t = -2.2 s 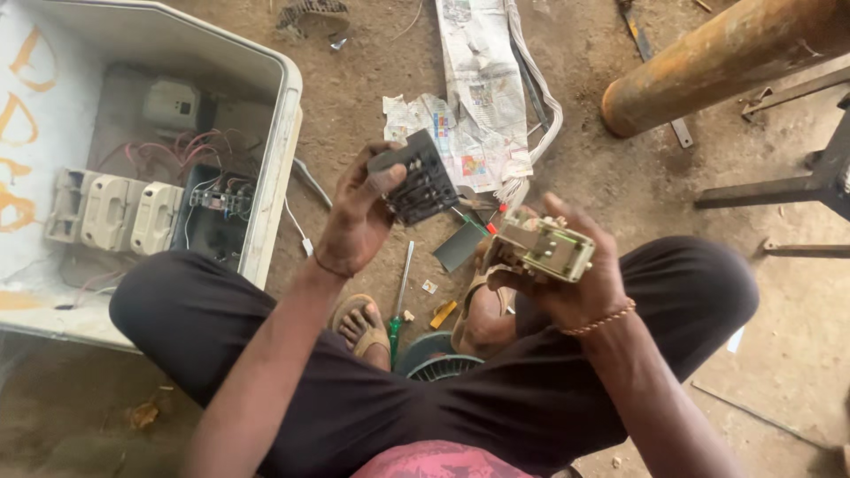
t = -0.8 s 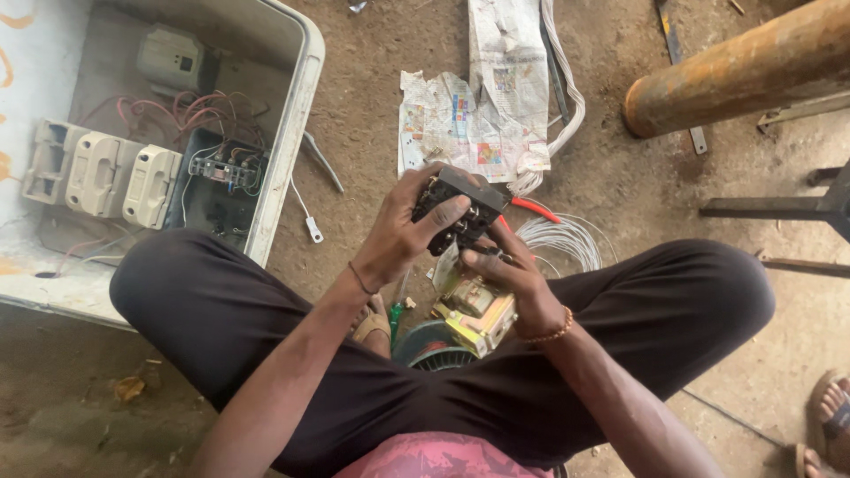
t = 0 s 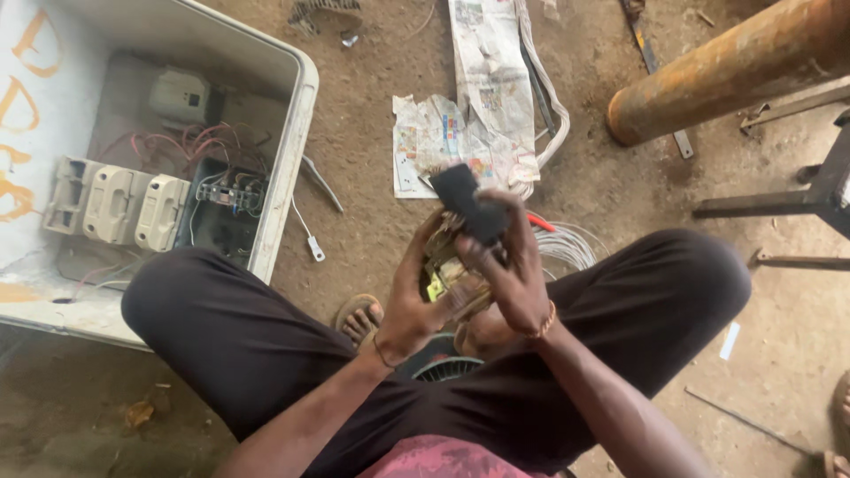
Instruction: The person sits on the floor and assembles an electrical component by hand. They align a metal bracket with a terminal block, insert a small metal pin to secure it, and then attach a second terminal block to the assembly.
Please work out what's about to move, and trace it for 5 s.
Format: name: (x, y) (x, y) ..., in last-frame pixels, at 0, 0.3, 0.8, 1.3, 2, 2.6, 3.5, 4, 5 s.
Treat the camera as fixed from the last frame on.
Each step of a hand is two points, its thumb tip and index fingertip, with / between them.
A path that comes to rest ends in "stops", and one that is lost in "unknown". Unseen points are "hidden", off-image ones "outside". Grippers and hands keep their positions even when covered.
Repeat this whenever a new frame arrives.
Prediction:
black terminal block: (470, 203) (455, 219) (513, 205) (523, 254) (494, 280) (505, 286) (474, 313) (532, 256) (478, 252)
metal bracket with coil and contacts: (452, 276) (438, 275) (443, 276) (410, 256) (425, 269) (416, 276) (408, 286) (413, 269) (425, 267)
left hand: (477, 290)/(451, 210) (461, 278)/(447, 219) (434, 263)/(436, 233) (388, 242)/(435, 213) (404, 263)/(443, 219) (389, 271)/(437, 227) (378, 249)/(449, 248) (374, 253)/(416, 216) (413, 264)/(412, 229)
right hand: (463, 250)/(479, 201) (464, 266)/(465, 214) (539, 219)/(509, 186) (534, 316)/(536, 200) (502, 330)/(505, 229) (509, 330)/(515, 230) (482, 355)/(461, 260) (517, 276)/(543, 240) (505, 262)/(498, 258)

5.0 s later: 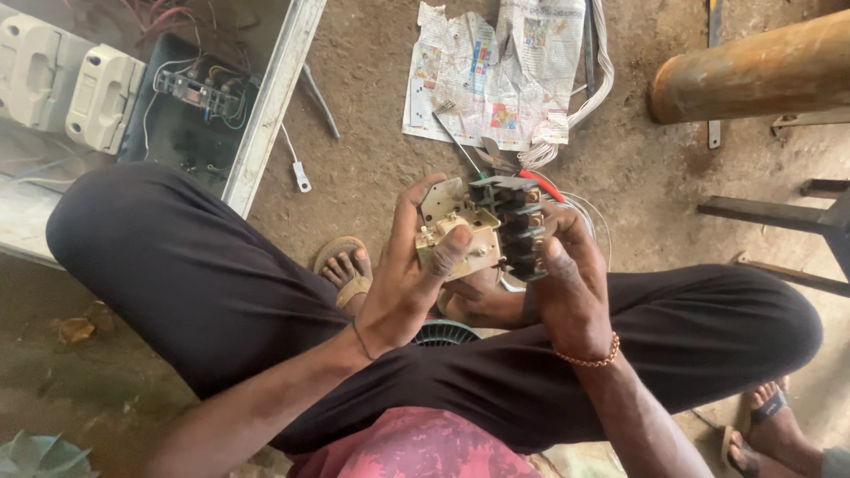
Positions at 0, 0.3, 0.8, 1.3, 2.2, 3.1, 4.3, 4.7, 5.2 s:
black terminal block: (519, 226) (515, 224) (519, 201) (516, 202) (542, 204) (498, 193) (401, 169) (438, 186) (438, 204)
metal bracket with coil and contacts: (460, 235) (457, 232) (480, 245) (483, 243) (521, 259) (510, 239) (429, 188) hidden hidden
left hand: (458, 239)/(444, 179) (457, 241)/(439, 174) (470, 281)/(448, 173) (479, 290)/(446, 180) (477, 265)/(492, 184) (469, 236)/(469, 187) (416, 155)/(380, 142) (451, 200)/(451, 163) (449, 242)/(455, 183)
right hand: (552, 245)/(540, 236) (548, 245)/(534, 226) (513, 288)/(542, 203) (483, 312)/(542, 209) (563, 317)/(554, 193) (580, 234)/(516, 200) (459, 98)/(456, 76) (434, 91)/(434, 78) (453, 118)/(453, 99)

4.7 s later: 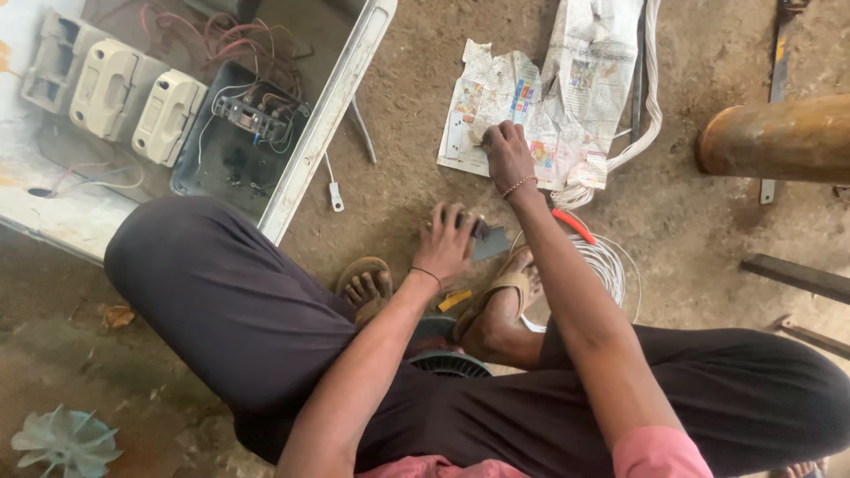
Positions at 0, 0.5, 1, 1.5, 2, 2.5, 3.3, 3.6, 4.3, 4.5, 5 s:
black terminal block: (467, 223) (465, 240) (474, 245) (501, 165) (524, 193) (553, 306) (488, 305) (469, 295) (474, 323) (477, 324) (482, 341)
metal bracket with coil and contacts: hidden hidden hidden (510, 209) (557, 241) (634, 352) (581, 347) (560, 328) (586, 341) (608, 320) (612, 328)
left hand: (479, 238)/(482, 202) (473, 278)/(485, 221) (475, 284)/(484, 217) (472, 182)/(515, 168) (508, 253)/(535, 207) (510, 357)/(544, 248) (507, 371)/(519, 263) (507, 375)/(516, 255) (509, 417)/(522, 273) (508, 431)/(525, 275) (462, 461)/(540, 284)
right hand: (473, 133)/(475, 121) (489, 159)/(492, 140) (487, 188)/(494, 177) (593, 101)/(601, 85) (550, 283)/(594, 197) (578, 368)/(646, 266) (551, 397)/(607, 246) (574, 384)/(583, 298) (602, 390)/(605, 307) (639, 359)/(622, 278) (643, 362)/(628, 287)

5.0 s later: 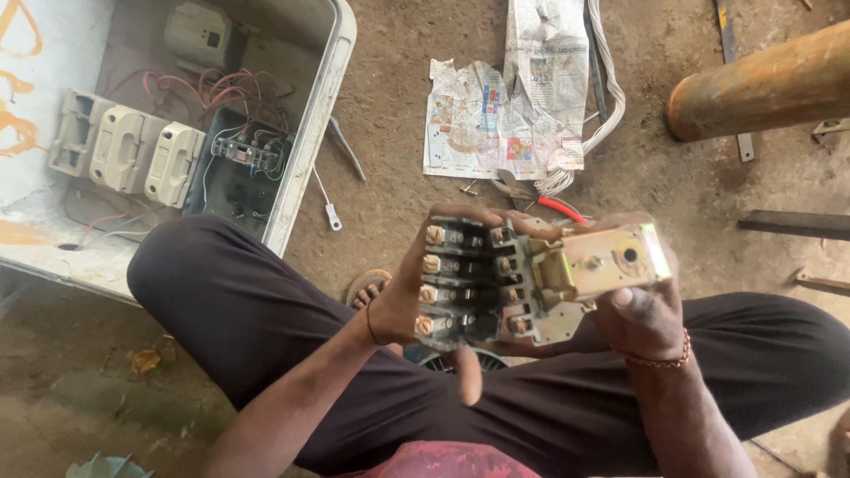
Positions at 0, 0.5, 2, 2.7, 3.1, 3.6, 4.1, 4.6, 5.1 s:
black terminal block: (458, 283) (464, 284) (462, 252) (456, 243) (456, 252) (446, 252) (440, 296) (438, 289) (438, 264)
metal bracket with coil and contacts: (588, 270) (597, 257) (535, 257) (522, 255) (509, 271) (507, 279) (513, 316) (503, 320) (504, 297)
left hand: (458, 396)/(500, 224) (456, 410)/(487, 231) (462, 342)/(478, 204) (426, 267)/(459, 189) (436, 268)/(482, 205) (424, 285)/(466, 184) (415, 376)/(466, 217) (397, 343)/(465, 218) (402, 291)/(458, 202)
right hand: (619, 292)/(598, 232) (644, 262)/(596, 216) (541, 297)/(559, 216) (512, 288)/(547, 230) (495, 307)/(541, 258) (479, 315)/(517, 250) (479, 336)/(512, 275) (468, 335)/(517, 275) (469, 323)/(522, 270)

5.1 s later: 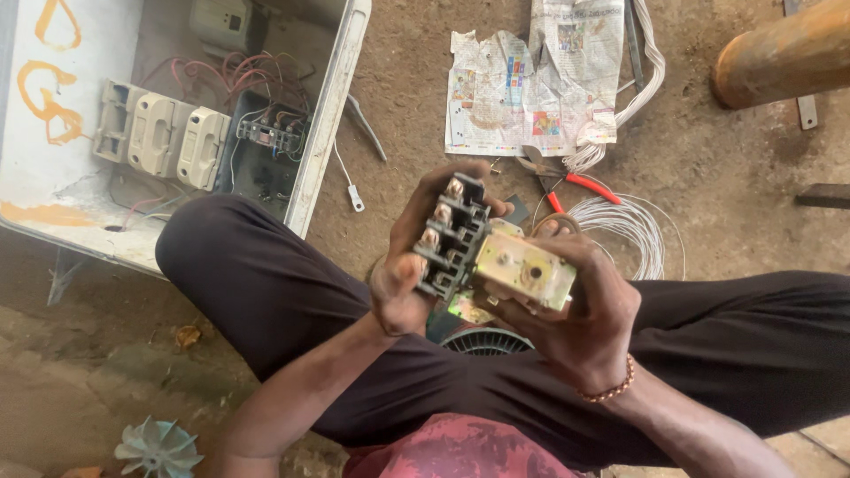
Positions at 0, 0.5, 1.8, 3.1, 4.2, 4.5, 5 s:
black terminal block: (450, 235) (434, 226) (415, 318) hidden (484, 251) (455, 250) (514, 309)
metal bracket with coil and contacts: (522, 271) (511, 258) (481, 352) (516, 241) (520, 214) (529, 213) (533, 220)
left hand: (412, 261)/(473, 172) (401, 199)/(454, 206) (304, 290)/(427, 287) (398, 206)/(458, 174) (414, 173)/(470, 173) (406, 164)/(470, 161) (448, 181)/(503, 167)
right hand: (486, 297)/(541, 242) (481, 291)/(534, 229) (465, 385)/(494, 330) (490, 273)/(513, 212) (516, 228)/(526, 189) (528, 229)/(532, 192) (522, 243)/(546, 200)

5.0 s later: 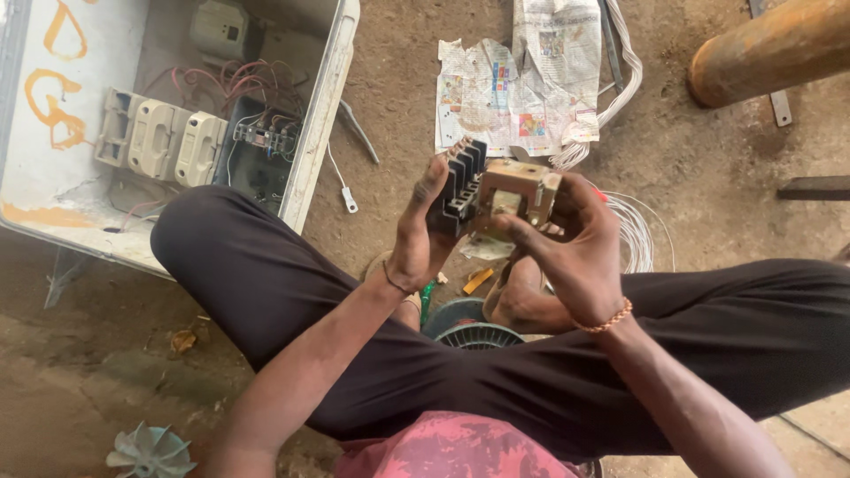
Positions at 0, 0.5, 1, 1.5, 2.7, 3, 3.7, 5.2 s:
black terminal block: (460, 186) (459, 186) (486, 209) (462, 222) stops
metal bracket with coil and contacts: (515, 202) (511, 200) (755, 128) (721, 163) (625, 167) (619, 163) (644, 195) (591, 195)
translucent white plastic strip: hidden hidden hidden hidden (530, 195) (537, 184) (521, 179) (554, 224)
left hand: (432, 165)/(486, 154) (437, 185)/(462, 150) (514, 210)/(482, 181) (458, 127)/(446, 108) (541, 185)/(542, 149) (542, 210)/(540, 174) (468, 174)/(469, 177) (522, 212)/(517, 196)
right hand: (505, 224)/(527, 183) (503, 220)/(517, 181) (765, 163)/(765, 144) (719, 185)/(733, 152) (610, 186)/(645, 143) (621, 182)/(634, 139) (659, 223)/(626, 193) (617, 224)/(563, 196)

